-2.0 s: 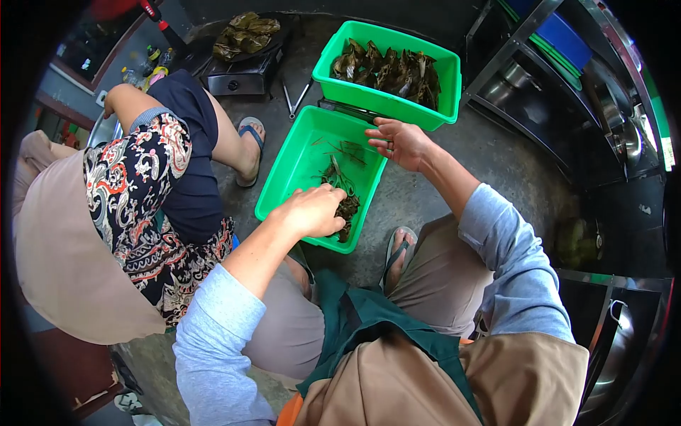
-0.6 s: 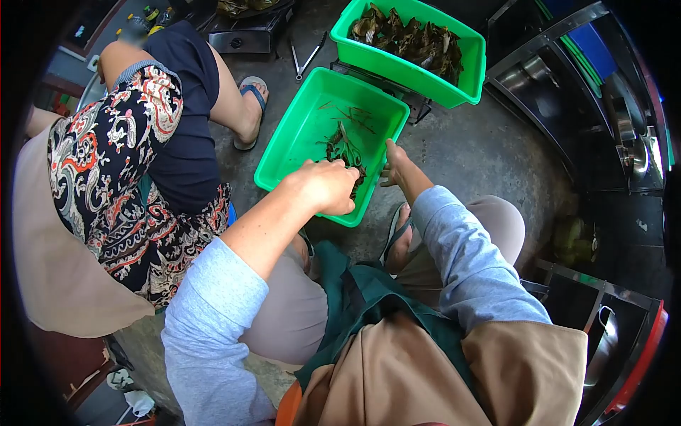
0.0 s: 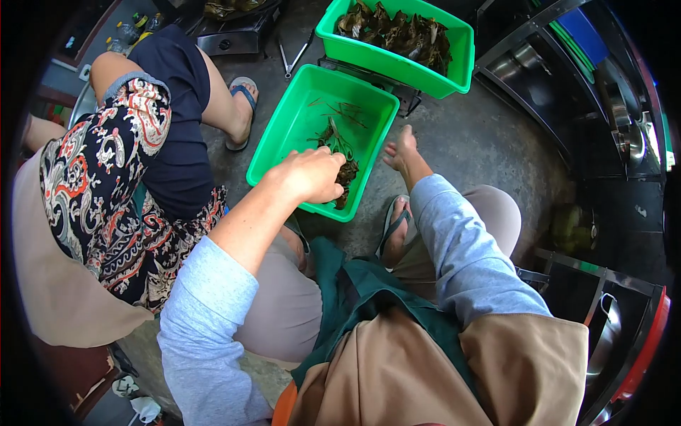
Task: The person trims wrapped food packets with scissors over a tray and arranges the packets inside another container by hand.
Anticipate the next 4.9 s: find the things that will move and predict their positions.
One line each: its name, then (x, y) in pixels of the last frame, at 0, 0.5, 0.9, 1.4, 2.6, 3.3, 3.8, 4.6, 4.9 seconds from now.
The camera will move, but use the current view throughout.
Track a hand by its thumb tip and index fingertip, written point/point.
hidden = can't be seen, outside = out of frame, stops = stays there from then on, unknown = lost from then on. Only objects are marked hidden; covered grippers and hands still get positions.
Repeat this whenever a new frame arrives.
right hand: (407, 124)/(399, 135) (406, 112)/(395, 121) (393, 78)/(340, 86) (413, 44)/(365, 68) (464, 44)/(413, 45) (470, 48)/(411, 39) (445, 53)/(374, 55) (398, 70)/(337, 86) (395, 81)/(341, 95)

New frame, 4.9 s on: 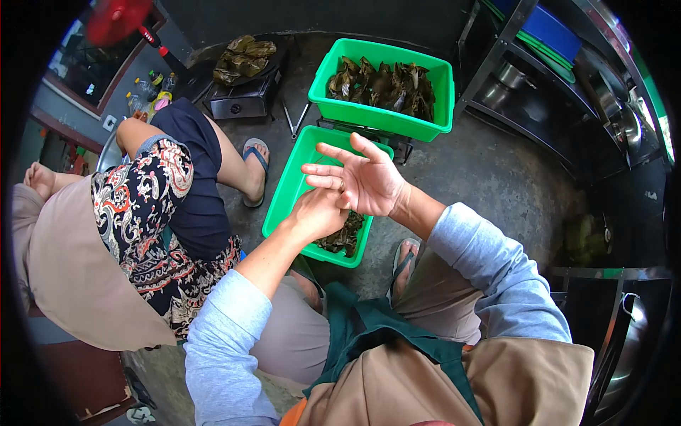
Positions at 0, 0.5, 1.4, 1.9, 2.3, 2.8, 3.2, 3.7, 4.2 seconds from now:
left hand: (342, 209)/(340, 202) (339, 236)/(343, 215) (340, 238)/(343, 218) (338, 237)/(339, 214) (330, 204)/(324, 157) (335, 241)/(336, 212) (326, 235)/(325, 209) (298, 215)/(293, 173) (273, 191)/(264, 144)
right hand: (355, 130)/(318, 148) (337, 180)/(336, 159) (362, 211)/(357, 194) (362, 191)/(360, 181) (362, 181)/(354, 154) (358, 185)/(345, 153) (352, 188)/(341, 154) (353, 176)/(340, 144) (330, 179)/(309, 156)

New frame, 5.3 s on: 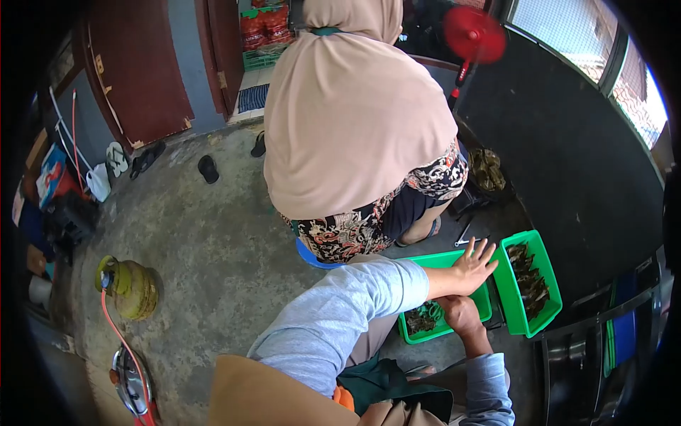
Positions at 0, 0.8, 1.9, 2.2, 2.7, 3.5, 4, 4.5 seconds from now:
left hand: (477, 280)/(495, 260) (468, 266)/(478, 230) (465, 279)/(478, 250) (477, 277)/(495, 247) (479, 285)/(496, 260) (471, 296)/(483, 275) unknown
right hand: (443, 306)/(435, 297) (495, 337)/(499, 326) (490, 357)/(490, 354) (483, 355)/(491, 349) (470, 331)/(472, 321) (450, 328)/(447, 320) stops

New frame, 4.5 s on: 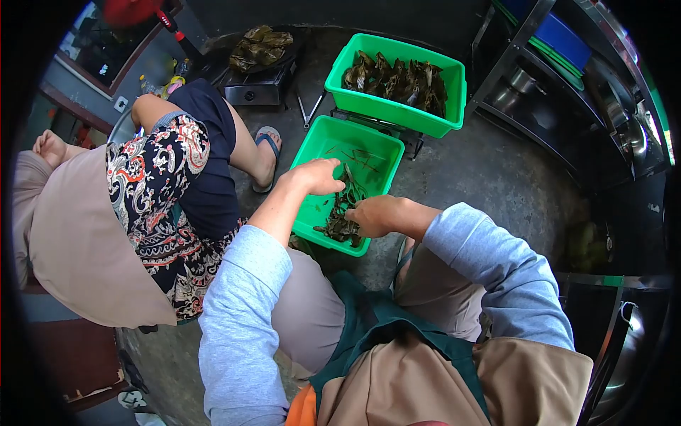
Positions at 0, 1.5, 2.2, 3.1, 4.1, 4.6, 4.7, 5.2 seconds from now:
right hand: (363, 232)/(354, 218) (363, 226)/(354, 218) (361, 228)/(355, 215) (413, 208)/(411, 189) (421, 214)/(425, 188) (425, 208)/(424, 186) (428, 201)/(422, 189) (406, 225)/(409, 204)

